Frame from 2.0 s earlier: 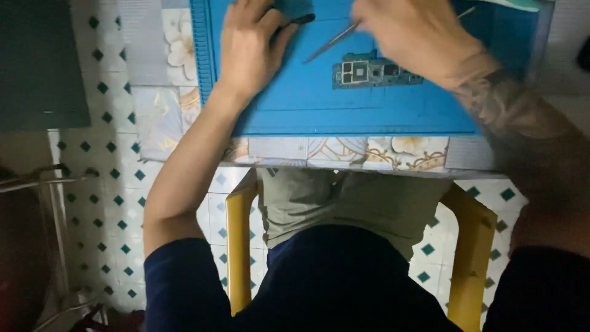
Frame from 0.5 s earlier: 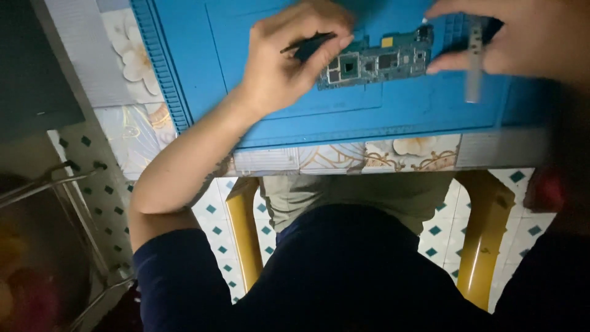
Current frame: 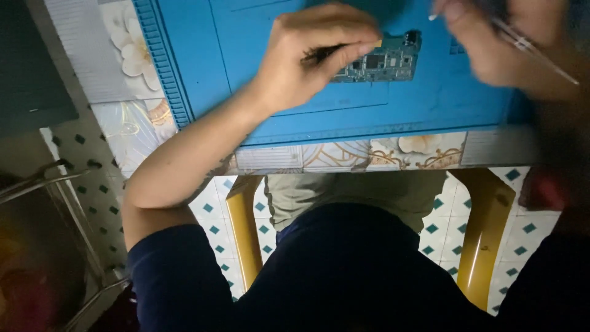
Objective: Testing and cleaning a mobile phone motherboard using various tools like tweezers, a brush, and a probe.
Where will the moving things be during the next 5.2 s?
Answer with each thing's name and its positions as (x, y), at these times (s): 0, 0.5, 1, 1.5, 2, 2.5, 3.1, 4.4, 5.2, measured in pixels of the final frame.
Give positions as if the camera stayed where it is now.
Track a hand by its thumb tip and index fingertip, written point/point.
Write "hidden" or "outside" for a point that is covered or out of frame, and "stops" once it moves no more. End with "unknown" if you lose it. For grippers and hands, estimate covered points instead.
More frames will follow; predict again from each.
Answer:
silver perforated tweezers: (521, 43) (493, 48) (480, 65) (481, 58) (479, 68) (486, 69) (487, 66) (473, 73) (478, 77)
thin black tool: (323, 53) (326, 74) (324, 76) (327, 72) (327, 72) (329, 74) (328, 72) (322, 70) (324, 69)
left hand: (367, 49)/(377, 39) (369, 70)/(378, 65) (363, 74)/(365, 86) (361, 76)/(365, 86) (361, 79)/(363, 86) (364, 80)/(365, 88) (363, 80)/(364, 88) (358, 77)/(361, 84) (359, 75)/(360, 83)
right hand: (448, 27)/(444, 23) (411, 77)/(428, 59) (393, 88)/(418, 76) (397, 89)/(418, 78) (398, 94)/(417, 84) (402, 100)/(422, 89) (403, 98)/(423, 88) (385, 91)/(414, 80) (392, 89)/(425, 85)

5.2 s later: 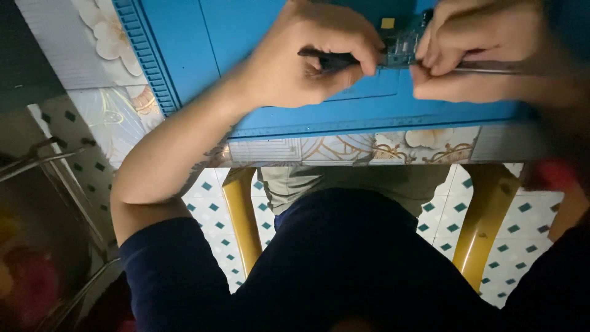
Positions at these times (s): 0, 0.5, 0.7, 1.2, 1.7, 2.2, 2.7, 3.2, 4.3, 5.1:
silver perforated tweezers: (502, 68) (504, 63) (503, 63) (500, 63) (501, 59) (504, 60) (498, 63) (507, 55) (511, 54) (500, 59)
right hand: (404, 78)/(441, 75) (399, 75)/(434, 70) (399, 77)/(429, 71) (403, 80)/(433, 73) (395, 75)/(433, 70) (400, 73)/(436, 71) (397, 82)/(424, 73) (398, 79)/(428, 71) stops

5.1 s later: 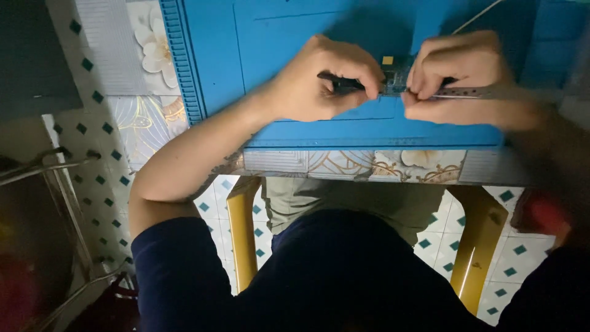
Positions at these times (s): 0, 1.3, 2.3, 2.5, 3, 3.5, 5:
green phone motherboard: (388, 81) (406, 89) (400, 89) (408, 88) (397, 93) stops
silver perforated tweezers: (480, 93) (468, 48) (494, 35) (515, 38) (494, 58) (495, 69) (496, 72)
thin black tool: (342, 80) (358, 77) (361, 75) (363, 78) (353, 80) stops
left hand: (376, 92)/(375, 100) (402, 77)/(401, 84) (399, 88)/(407, 81) (400, 93)/(409, 85) (397, 88)/(405, 84) stops
right hand: (395, 98)/(425, 98) (435, 66)/(440, 70) (447, 59)/(438, 53) (440, 61)/(444, 50) (433, 80)/(440, 69) (419, 84)/(440, 76) (419, 87)/(441, 81)

